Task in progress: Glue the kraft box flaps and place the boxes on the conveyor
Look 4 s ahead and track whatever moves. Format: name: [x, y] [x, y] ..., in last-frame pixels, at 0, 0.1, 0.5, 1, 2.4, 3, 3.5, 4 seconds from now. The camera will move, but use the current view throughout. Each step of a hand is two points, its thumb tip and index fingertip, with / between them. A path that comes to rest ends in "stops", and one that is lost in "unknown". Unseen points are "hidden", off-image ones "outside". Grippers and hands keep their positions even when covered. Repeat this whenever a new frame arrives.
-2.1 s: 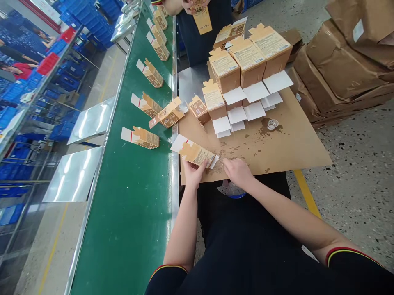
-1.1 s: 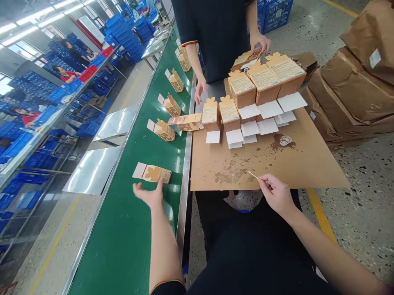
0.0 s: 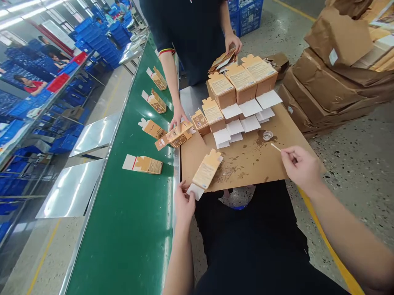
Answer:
cotton swab: [276, 147] [276, 139] [272, 135] [223, 179] [257, 174] [253, 166] [276, 162] [282, 157]
kraft box: [206, 171] [206, 171] [207, 173] [194, 171] [160, 187] [147, 180] [148, 168] [148, 168]
left hand: [192, 190]/[184, 183] [185, 184]/[178, 175] [209, 170]/[205, 169] [200, 169]/[189, 161] [172, 178]/[150, 181] [163, 177]/[140, 179] [171, 135]/[172, 139] unknown
right hand: [280, 152]/[281, 158] [277, 141]/[281, 147] [267, 131]/[278, 138] [228, 182]/[226, 188] [261, 180]/[260, 182] [259, 171]/[259, 173] [281, 169]/[281, 170] [286, 162]/[285, 165]

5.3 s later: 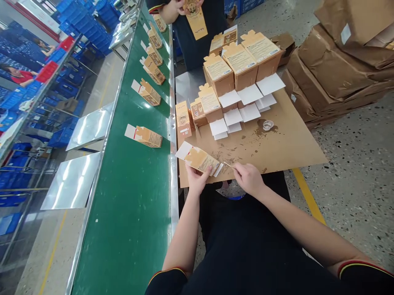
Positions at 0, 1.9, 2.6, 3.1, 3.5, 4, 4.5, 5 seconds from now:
cotton swab: [228, 165] [265, 162] [269, 124] [273, 127] [269, 137] [266, 141] [245, 162] [219, 173]
kraft box: [199, 159] [147, 101] stops
kraft box: [183, 119] [176, 123] [177, 156] [198, 164] [204, 173] [178, 160] [187, 161] [192, 156]
left hand: [212, 166]/[196, 158] [180, 121]/[175, 124] [186, 167]/[170, 153] [191, 160]/[190, 161] [191, 168]/[189, 163] [187, 171]/[171, 163] [184, 159]/[179, 155] [196, 158]/[186, 155]
right hand: [235, 169]/[234, 175] [270, 168]/[266, 171] [271, 126]/[275, 129] [277, 129]/[281, 134] [274, 142]/[274, 146] [271, 144]/[272, 149] [250, 165]/[250, 170] [224, 175]/[224, 181]

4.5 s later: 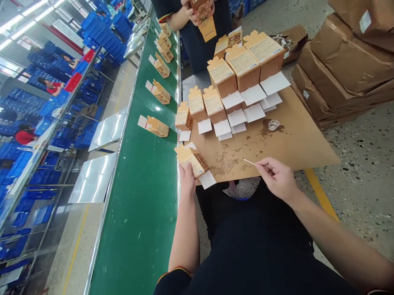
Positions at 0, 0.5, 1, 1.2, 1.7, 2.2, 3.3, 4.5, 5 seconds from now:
cotton swab: [250, 162] [225, 173] [242, 164] [246, 169] [251, 165] [265, 158] [278, 123] [240, 167] [261, 161]
kraft box: [193, 161] [197, 155] [209, 161] [210, 162] [149, 175] [140, 127] stops
kraft box: [183, 117] [183, 117] [183, 117] [183, 117] [183, 117] [183, 117] [191, 154] [206, 160] [147, 173]
left hand: [190, 158]/[185, 155] [202, 158]/[192, 155] [221, 167]/[202, 159] [222, 165]/[203, 158] [164, 169]/[146, 174] [167, 129]/[163, 128] [207, 159]/[198, 151] [221, 167]/[204, 158] [164, 173]/[143, 178]
right hand: [255, 165]/[254, 171] [229, 175]/[230, 181] [249, 168]/[246, 174] [253, 172]/[251, 179] [257, 169]/[255, 174] [270, 164]/[269, 167] [278, 122]/[282, 130] [247, 171]/[246, 176] [266, 166]/[265, 169]

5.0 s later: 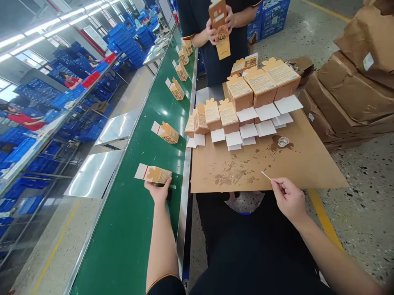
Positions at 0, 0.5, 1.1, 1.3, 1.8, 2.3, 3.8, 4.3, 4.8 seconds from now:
cotton swab: [267, 176] [271, 172] [294, 143] [286, 142] [242, 175] [231, 182] [276, 166] [300, 145] [287, 142]
kraft box: [156, 175] [175, 102] stops
kraft box: [190, 125] [191, 125] [200, 166] [204, 165] [203, 163] [208, 165] [169, 132] stops
kraft box: [201, 120] [201, 120] [201, 120] [201, 120] [201, 120] [201, 120] [195, 125] [203, 163] [199, 171]
left hand: [167, 177]/[145, 180] [198, 142]/[190, 137] [190, 171]/[189, 167] [204, 164]/[203, 163] [207, 167]/[201, 158] [215, 170]/[201, 161] [209, 150]/[207, 142] [191, 170]/[190, 167] [196, 174]/[197, 168]
right hand: [272, 182]/[270, 184] [277, 179]/[274, 180] [294, 143]/[299, 152] [281, 137]/[293, 145] [249, 179]/[247, 184] [237, 185]/[236, 193] [281, 171]/[279, 174] [306, 152]/[305, 154] [287, 142]/[292, 148]

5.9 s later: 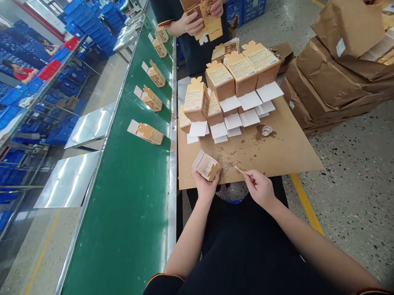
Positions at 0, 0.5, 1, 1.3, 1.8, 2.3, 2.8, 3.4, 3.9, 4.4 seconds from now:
cotton swab: [239, 170] [247, 169] [267, 163] [270, 161] [281, 137] [270, 130] [223, 176] [237, 169] [250, 167] [251, 164]
kraft box: [207, 166] [144, 172] [152, 102] stops
kraft box: [184, 119] [184, 119] [184, 119] [185, 120] [193, 155] [201, 174] [196, 162] [207, 168] [143, 177] [138, 168]
left hand: [219, 172]/[201, 166] [160, 170]/[141, 170] [173, 167]/[168, 161] [198, 147]/[199, 140] [177, 160]/[179, 160] [198, 180]/[197, 171] [202, 164]/[193, 156] [218, 175]/[201, 169] [163, 171]/[140, 176] [181, 164]/[176, 159]
right hand: [244, 174]/[242, 180] [251, 174]/[250, 176] [271, 168]/[269, 170] [275, 166]/[273, 167] [286, 142]/[287, 145] [275, 132]/[274, 135] [228, 177]/[228, 184] [242, 173]/[240, 178] [255, 172]/[253, 176] [255, 168]/[254, 172]

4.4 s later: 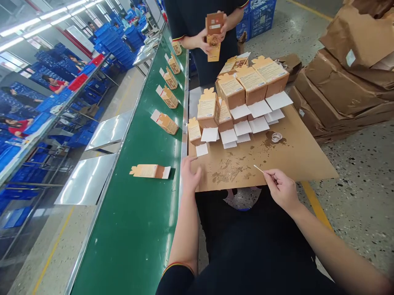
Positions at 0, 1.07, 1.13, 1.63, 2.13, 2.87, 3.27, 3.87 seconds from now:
cotton swab: [259, 170] [276, 167] [275, 167] [293, 169] [295, 168] [280, 137] [282, 135] [228, 179]
kraft box: [150, 171] [155, 156] [156, 155] [169, 131] stops
kraft box: [214, 35] [214, 35] [214, 35] [214, 35] [177, 138] [193, 168] [192, 170] [203, 166]
left hand: [189, 169]/[185, 164] [174, 159]/[157, 155] [174, 159]/[157, 155] [163, 157]/[145, 159] [183, 148]/[174, 143] [190, 187]/[190, 188] [195, 174]/[190, 166] [214, 170]/[197, 162]
right hand: [264, 174]/[262, 178] [279, 172]/[280, 174] [278, 172]/[279, 174] [294, 176]/[293, 177] [298, 174]/[298, 175] [282, 136]/[287, 142] [286, 137]/[289, 142] [233, 181]/[233, 187]

